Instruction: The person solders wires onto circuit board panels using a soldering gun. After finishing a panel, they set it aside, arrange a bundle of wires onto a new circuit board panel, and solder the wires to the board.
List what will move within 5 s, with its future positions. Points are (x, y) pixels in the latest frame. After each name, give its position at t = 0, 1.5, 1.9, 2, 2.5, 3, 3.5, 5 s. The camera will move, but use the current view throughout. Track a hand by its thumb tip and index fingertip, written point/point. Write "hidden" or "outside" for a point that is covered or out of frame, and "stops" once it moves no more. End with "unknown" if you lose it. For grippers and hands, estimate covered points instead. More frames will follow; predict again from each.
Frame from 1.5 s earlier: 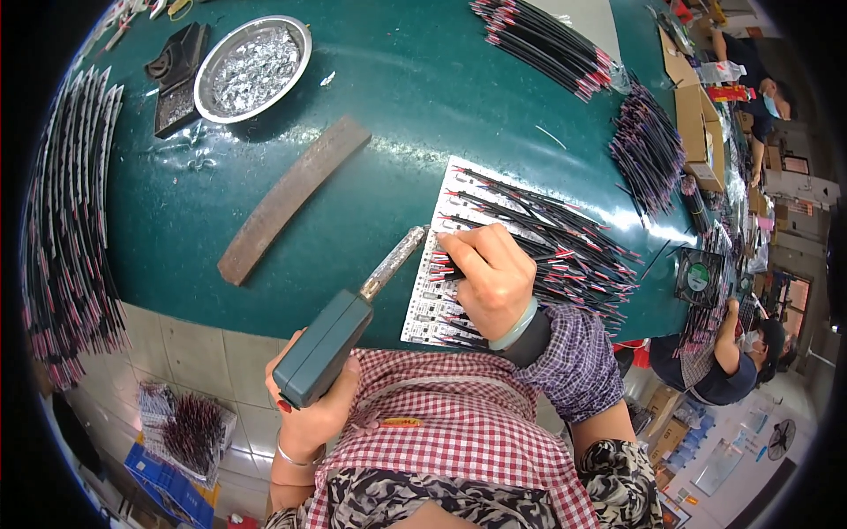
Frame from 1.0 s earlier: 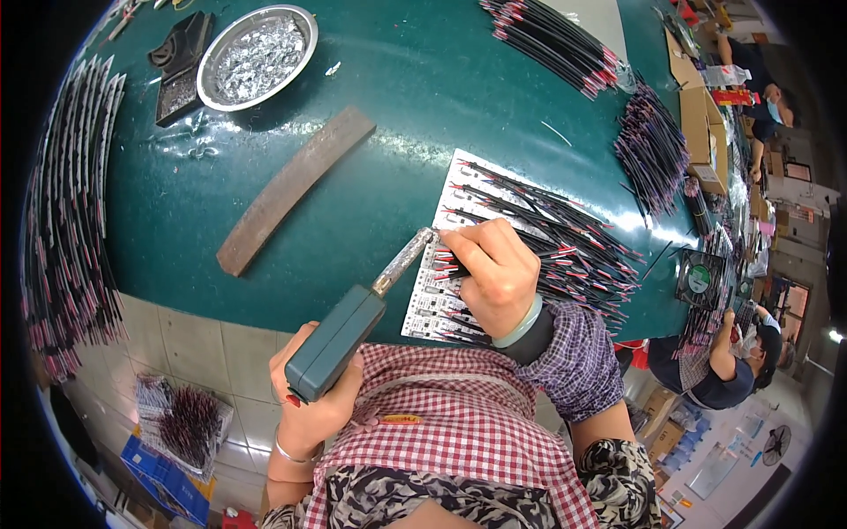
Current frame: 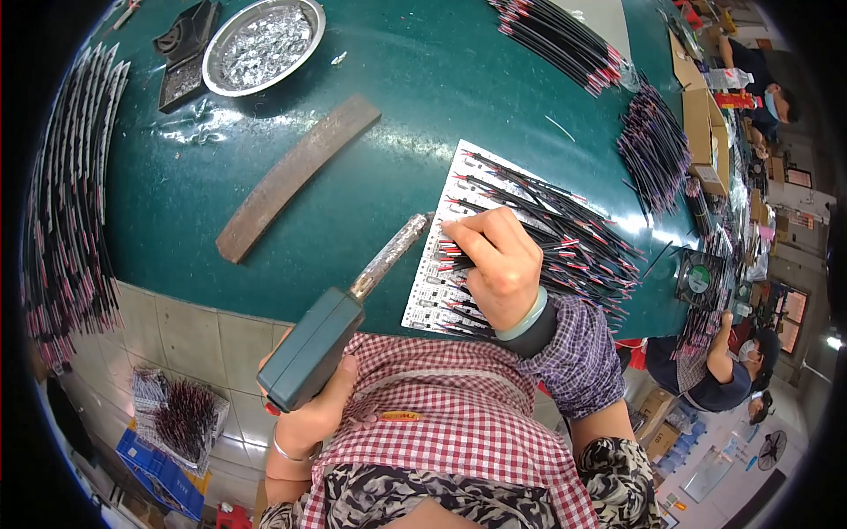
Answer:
green soldering gun: (328, 325) (342, 330) (333, 334) (335, 335) (338, 339) (336, 340) (333, 344) (339, 348)
few red-tipped black wires: (466, 261) (457, 280) (456, 281) (456, 285) (456, 287) (457, 287) (458, 289) (451, 309)
left hand: (347, 360)/(337, 343) (348, 364)/(343, 345) (344, 370)/(336, 350) (344, 370)/(336, 349) (347, 376)/(340, 359) (346, 376)/(339, 357) (345, 378)/(337, 361) (346, 383)/(340, 369)
right hand: (480, 253)/(452, 224) (473, 273)/(445, 241) (473, 275)/(444, 241) (473, 277)/(443, 243) (473, 279)/(443, 245) (472, 275)/(444, 246) (474, 275)/(442, 247) (454, 292)/(439, 264)

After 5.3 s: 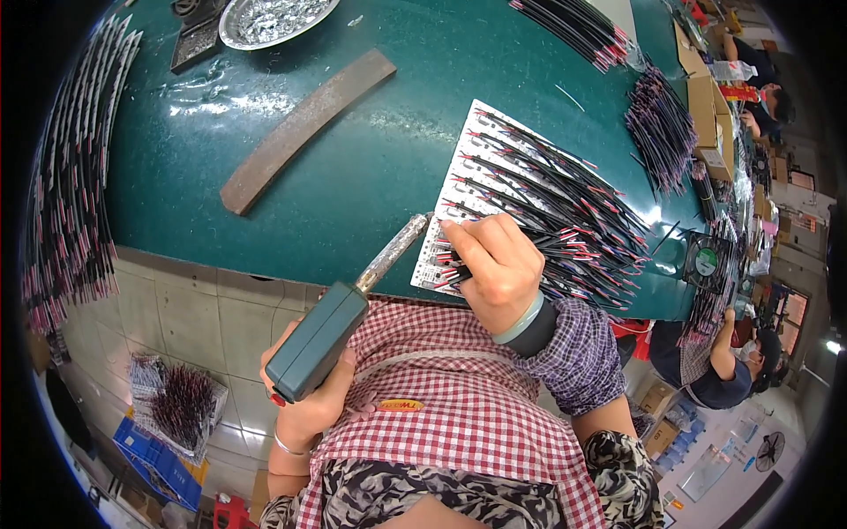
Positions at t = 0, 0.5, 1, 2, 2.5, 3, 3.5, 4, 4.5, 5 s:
green soldering gun: (332, 319) (344, 318) (342, 324) (314, 337) (331, 334) (335, 333) (336, 333) (339, 337) (331, 343) (339, 342)
few red-tipped black wires: (463, 272) (463, 275) (465, 275) (461, 296) stops
left hand: (346, 354)/(337, 336) (349, 358)/(342, 343) (348, 362)/(341, 343) (339, 365)/(328, 352) (345, 367)/(336, 353) (347, 368)/(338, 350) (347, 369)/(337, 353) (348, 374)/(340, 358) (344, 378)/(334, 360) (347, 380)/(339, 366)
right hand: (476, 259)/(451, 223) (474, 260)/(449, 226) (476, 262)/(450, 228) (466, 273)/(442, 232) (462, 274)/(443, 244) (460, 274)/(441, 243) (459, 271)/(441, 245) (466, 275)/(442, 245) stops

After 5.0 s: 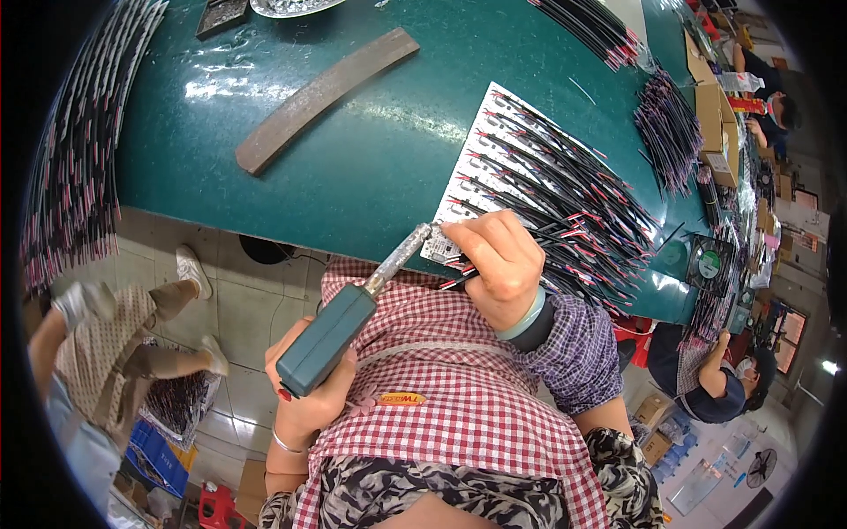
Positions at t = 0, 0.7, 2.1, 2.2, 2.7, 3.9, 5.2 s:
green soldering gun: (341, 317) (314, 327) (330, 335) (329, 335) (339, 335) (316, 347) (299, 335)
few red-tipped black wires: (470, 275) (473, 293) (457, 289) (458, 292) (456, 292) (459, 290) (465, 286)
left hand: (346, 358)/(340, 343) (338, 356)/(328, 336) (342, 367)/(333, 350) (342, 368)/(333, 349) (343, 372)/(338, 354) (337, 370)/(327, 358) (336, 359)/(317, 330)
right hand: (478, 256)/(453, 224) (484, 255)/(452, 209) (463, 269)/(447, 241) (472, 277)/(446, 241) (470, 278)/(442, 243) (462, 270)/(444, 246) (479, 260)/(456, 229)

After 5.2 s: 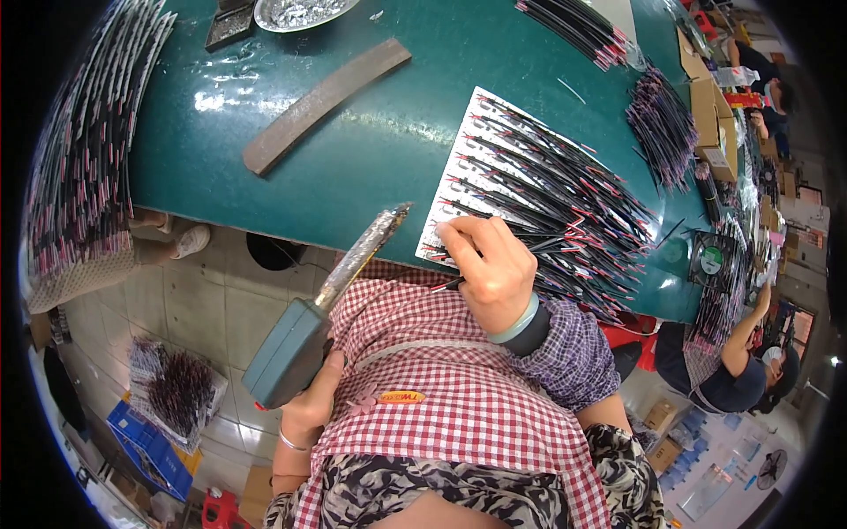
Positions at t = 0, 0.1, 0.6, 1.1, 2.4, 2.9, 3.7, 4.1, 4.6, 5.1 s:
green soldering gun: (299, 331) (293, 323) (287, 287) (279, 296) (264, 406) (244, 310) (269, 295) (253, 305) (246, 328) (224, 340)
circuit board panel with soldered wires: (525, 193) (525, 193) (525, 193) (513, 201) (89, 116) (71, 124) stops
bare white circuit board panel: (614, 13) (614, 13) (614, 13) (614, 13) (614, 13) outside outside (579, 85) (471, 151) (471, 151)
flat rusty metal bar: (323, 101) (323, 101) (323, 101) (323, 101) (323, 101) (323, 101) (323, 101) (323, 101) (308, 118) (375, 135)
few red-tipped black wires: (458, 282) (465, 281) (592, 65) (565, 52) stops
left hand: (334, 356)/(315, 325) (328, 350)/(305, 317) (325, 317)/(297, 283) (323, 316)/(293, 289) (266, 369)/(245, 364) (293, 302)/(281, 287) (307, 289)/(286, 271) (298, 297)/(268, 273) (293, 321)/(273, 303) (262, 320)/(239, 307)
right hand: (472, 257)/(447, 226) (479, 259)/(453, 226) (587, 58)/(587, 42) (533, 182)/(529, 116) (127, 31)/(135, 18) outside outside outside (338, 129)/(316, 104) (374, 163)/(347, 153)

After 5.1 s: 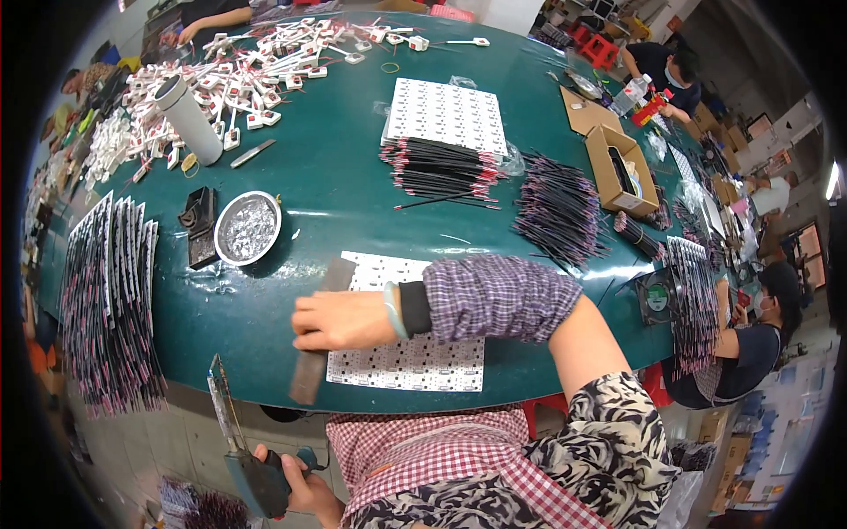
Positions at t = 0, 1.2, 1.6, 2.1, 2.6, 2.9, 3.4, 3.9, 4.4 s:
green soldering gun: (253, 471) (298, 375) (245, 358) (262, 339) (378, 318) (365, 327) (310, 314) (160, 238) (146, 243)
thick bundle of red-tipped black wires: (638, 235) (638, 235) (647, 243) (654, 209) (426, 327) (386, 355) (379, 373) (426, 202) (434, 197)
yellow rubber band: (639, 237) (639, 237) (605, 249) (535, 273) (418, 308) (387, 323) (356, 341) hidden hidden
left hand: (278, 456)/(260, 449) (339, 398)/(308, 366) (290, 378)/(269, 351) (313, 373)/(274, 335) (401, 354)/(367, 321) (387, 361)/(341, 334) (316, 346)/(287, 325) (182, 262)/(169, 257) (184, 262)/(162, 251)
right hand: (326, 347)/(306, 344) (534, 246)/(536, 229) (621, 219)/(620, 213) (644, 217)/(650, 203) (423, 319)/(397, 309) (382, 363)/(360, 339) (373, 390)/(345, 362) (430, 239)/(413, 189) (422, 223)/(421, 165)

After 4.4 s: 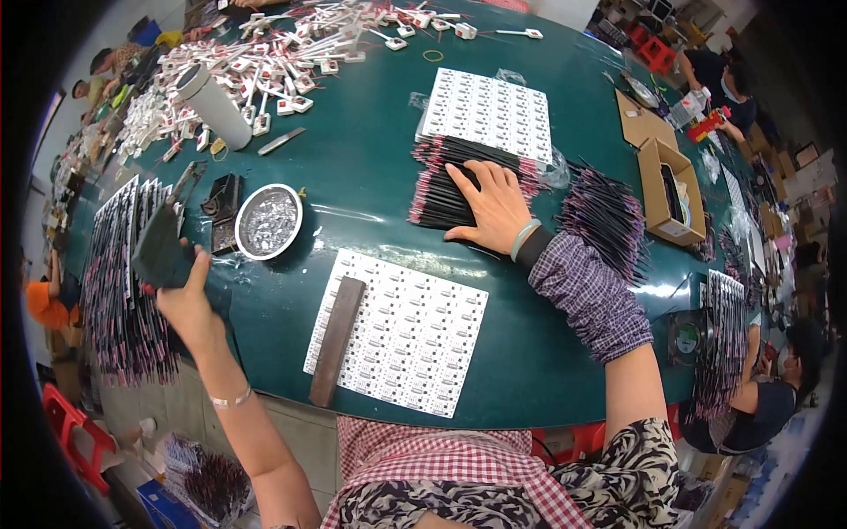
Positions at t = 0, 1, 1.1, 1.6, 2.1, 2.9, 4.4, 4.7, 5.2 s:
green soldering gun: (161, 235) (300, 357) (302, 356) (320, 352) (359, 351) (418, 362) (396, 378) (399, 380) (413, 380)
handful of black wires with red and blue tips: (596, 254) (584, 258) (585, 258) (546, 278) (521, 315) (520, 320) (521, 324) (515, 334) (516, 335)
left hand: (199, 255)/(178, 242) (345, 403)/(306, 358) (346, 402)/(308, 359) (363, 403)/(326, 356) (386, 391)/(360, 349) (424, 385)/(416, 374) (408, 399)/(400, 385) (409, 400)/(402, 386) (414, 405)/(409, 393)
right hand: (449, 229)/(452, 166) (581, 254)/(581, 243) (584, 255)/(584, 240) (531, 287)/(536, 283) (510, 316)/(496, 297) (503, 326)/(491, 304) (502, 336)/(492, 313) (503, 340)/(488, 318) (496, 341)/(488, 319)

